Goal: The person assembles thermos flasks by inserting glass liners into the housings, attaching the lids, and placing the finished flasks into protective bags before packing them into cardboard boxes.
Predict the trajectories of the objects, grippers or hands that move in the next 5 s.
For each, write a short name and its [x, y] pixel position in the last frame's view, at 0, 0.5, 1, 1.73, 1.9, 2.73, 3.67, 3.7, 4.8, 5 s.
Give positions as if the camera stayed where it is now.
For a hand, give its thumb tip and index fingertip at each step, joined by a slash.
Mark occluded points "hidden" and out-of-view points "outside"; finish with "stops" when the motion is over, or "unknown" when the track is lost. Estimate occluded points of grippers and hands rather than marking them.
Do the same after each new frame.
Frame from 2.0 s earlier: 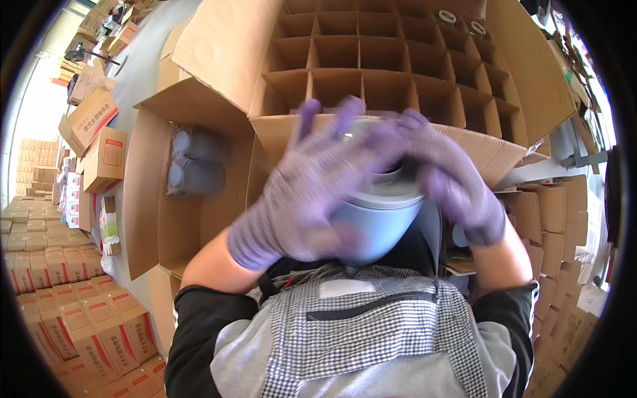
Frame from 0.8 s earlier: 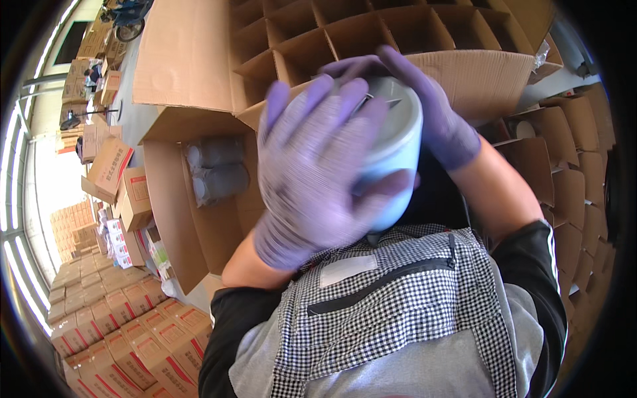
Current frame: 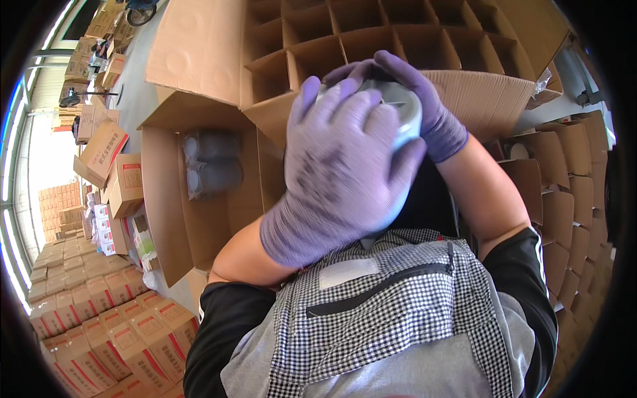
light blue thermos flask: [396, 184] [353, 178] [356, 178] [392, 174] [369, 177] [372, 152] [364, 181] [369, 183] [433, 237] [434, 235]
grey round flask base cap: [383, 107] [343, 100] [341, 98] [358, 75] [349, 94] [366, 81] [358, 117] [363, 118] [512, 263] [513, 256]
left hand: [411, 146]/[388, 104] [293, 136]/[318, 123] [288, 136]/[317, 119] [410, 166]/[391, 103] [350, 169]/[354, 129] [374, 134]/[360, 87] [323, 148]/[343, 145] [321, 142]/[345, 140] [387, 179]/[385, 164] [359, 192]/[356, 175]
right hand: [381, 49]/[344, 78] [404, 139]/[378, 103] [402, 137]/[383, 105] [373, 53]/[345, 64] [400, 106]/[373, 95] [377, 67]/[358, 65] [395, 106]/[396, 110] [397, 105]/[400, 106] [508, 270]/[510, 261] [505, 248]/[502, 238]

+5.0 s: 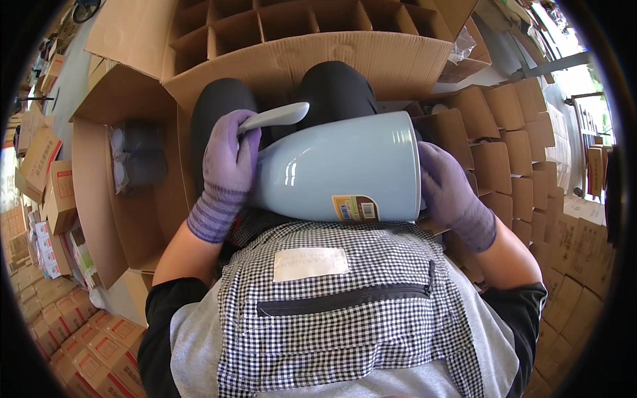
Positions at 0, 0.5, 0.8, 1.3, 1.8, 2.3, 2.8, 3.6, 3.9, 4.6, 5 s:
light blue thermos flask: [333, 169] [322, 98] [271, 114] [268, 109] [273, 111] [273, 111] [310, 120] [212, 98] [399, 23] [441, 297] [422, 284]
grey round flask base cap: [416, 165] [339, 31] [257, 58] [260, 47] [262, 46] [262, 46] hidden hidden hidden hidden hidden
clear plastic bag: [131, 172] [131, 172] [119, 176] [122, 163] [94, 143] [205, 24] [322, 86] [203, 84] [412, 29] [422, 296] [410, 285]
left hand: [254, 130]/[251, 115] [307, 206]/[307, 184] [123, 152]/[122, 151] [104, 176]/[104, 170] unknown
right hand: [406, 164]/[403, 160] [355, 51]/[346, 36] [254, 65]/[272, 47] [253, 50]/[266, 24] [84, 149]/[93, 131] [269, 1]/outside [349, 186]/[318, 169] [191, 206]/[192, 204] [496, 172]/[526, 162] [468, 327]/[476, 316] [448, 301]/[456, 288]

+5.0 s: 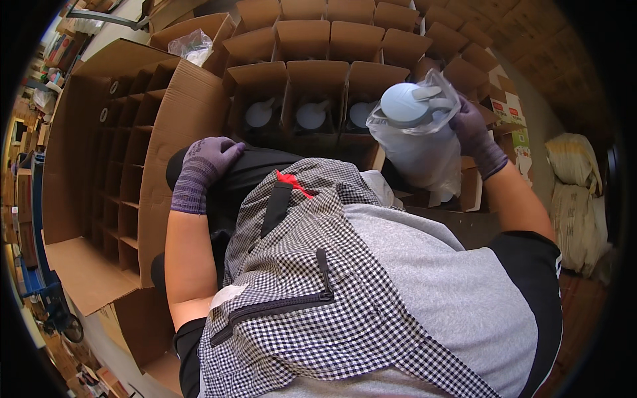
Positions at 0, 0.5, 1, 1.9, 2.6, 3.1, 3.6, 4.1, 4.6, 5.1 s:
light blue thermos flask: [416, 129] [406, 166] hidden hidden hidden hidden hidden hidden hidden hidden
clear plastic bag: [418, 141] [398, 166] hidden hidden hidden hidden hidden hidden hidden hidden
light blue thermos flask: [208, 337] [208, 337] [208, 337] [221, 335] [169, 214] [138, 206] [155, 211] [149, 203] stops
grey round flask base cap: hidden hidden hidden [187, 307] [139, 204] [116, 195] [129, 198] [101, 198] [109, 181] [118, 194]
left hand: [242, 146]/[232, 147] [242, 145]/[233, 148] [168, 269]/[163, 268] [243, 372]/[243, 375] [133, 224]/[124, 208] [96, 209]/[106, 181] [106, 226]/[118, 198] [84, 200]/[86, 195] [102, 189]/[99, 187] [92, 144]/[85, 140]
right hand: [442, 107]/[433, 94] [428, 147]/[423, 141] [406, 121]/[403, 116] [165, 293]/[148, 282] [137, 190]/[136, 189] [104, 163]/[110, 179] [129, 184]/[119, 188] [105, 159]/[105, 163] [108, 180]/[111, 165] [126, 181]/[135, 203]

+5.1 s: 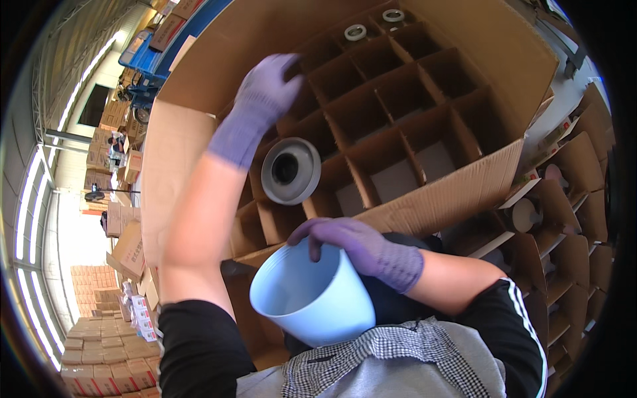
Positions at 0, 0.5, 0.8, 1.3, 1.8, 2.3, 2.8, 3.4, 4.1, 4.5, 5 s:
light blue thermos flask: [314, 296] [322, 291] [305, 307] [305, 307] [408, 326] [388, 328] [406, 330] [372, 321] [312, 342] [312, 342] [310, 360]
grey round flask base cap: [291, 171] [291, 171] [291, 171] [291, 171] [291, 171] [291, 171] [291, 171] [291, 171] [290, 173] [239, 217] [281, 316]
silvery glass liner: [355, 35] [354, 37] [276, 34] [370, 195] [482, 257] [481, 299] hidden hidden [305, 332] [302, 325] hidden
left hand: [302, 74]/[296, 54] [356, 24]/[340, 17] [195, 42]/[207, 41] [200, 309]/[210, 225] [401, 383]/[382, 287] [298, 349]/[281, 316] [332, 385]/[311, 330] [344, 353]/[324, 325] [301, 334]/[294, 314] [193, 230]/[217, 192] [257, 384]/[273, 324]
right hand: [316, 226]/[303, 253] [294, 251]/[273, 234] [356, 183]/[357, 138] [453, 197]/[418, 167] [540, 261]/[515, 191] [451, 350]/[463, 260] [471, 317]/[460, 298] [418, 396]/[416, 339] [292, 180]/[262, 168] [210, 203]/[223, 177] [297, 317]/[286, 262]

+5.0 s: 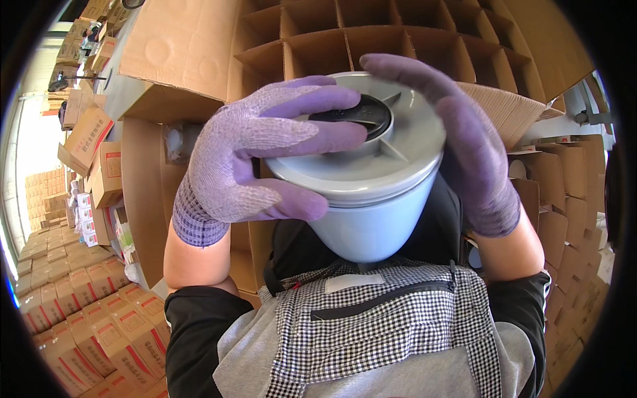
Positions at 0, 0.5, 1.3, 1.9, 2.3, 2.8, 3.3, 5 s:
light blue thermos flask: [368, 221] [405, 188] [346, 213] [358, 195] [354, 203] [373, 178] [392, 181] [358, 215]
grey round flask base cap: [356, 131] [393, 116] [329, 125] [352, 111] [346, 123] [368, 94] [406, 107] [357, 135]
left hand: [309, 254]/[347, 138] [428, 214]/[402, 100] [270, 183]/[303, 75] [282, 122]/[318, 69] [279, 134]/[309, 87] [359, 150]/[334, 101] [433, 163]/[397, 94] [302, 163]/[326, 145]
right hand: [458, 91]/[383, 61] [412, 55]/[355, 76] [462, 153]/[367, 128] [438, 170]/[381, 104] [446, 184]/[388, 125] [431, 79]/[384, 59] [413, 51]/[366, 60] [430, 143]/[403, 114]

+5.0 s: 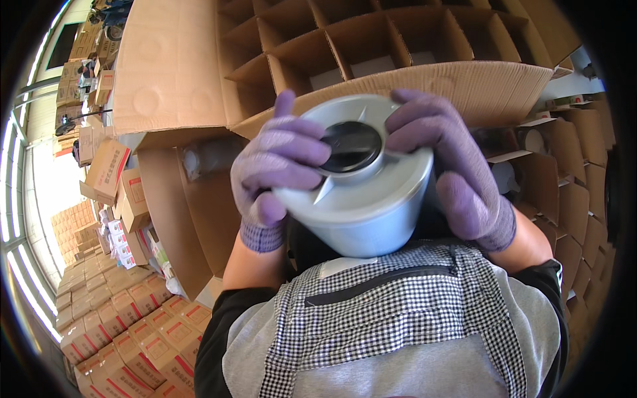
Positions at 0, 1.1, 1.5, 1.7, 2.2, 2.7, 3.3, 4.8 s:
light blue thermos flask: [363, 229] [378, 225] [407, 176] [395, 203] [405, 186] [373, 241] [458, 241] [435, 252]
grey round flask base cap: [350, 157] [363, 155] [392, 99] [371, 144] [388, 117] [395, 168] [546, 243] [513, 266]
left hand: [294, 206]/[321, 172] [351, 231]/[347, 181] [411, 193]/[389, 115] [379, 201]/[356, 159] [404, 188]/[373, 140] [310, 183]/[353, 167] [393, 200]/[386, 183] [352, 194]/[352, 172]
right hand: [423, 158]/[395, 127] [424, 181]/[396, 133] [368, 62]/[351, 71] [393, 84]/[367, 109] [383, 58]/[378, 93] [474, 163]/[440, 154] [533, 254]/[535, 229] [496, 263]/[495, 247]

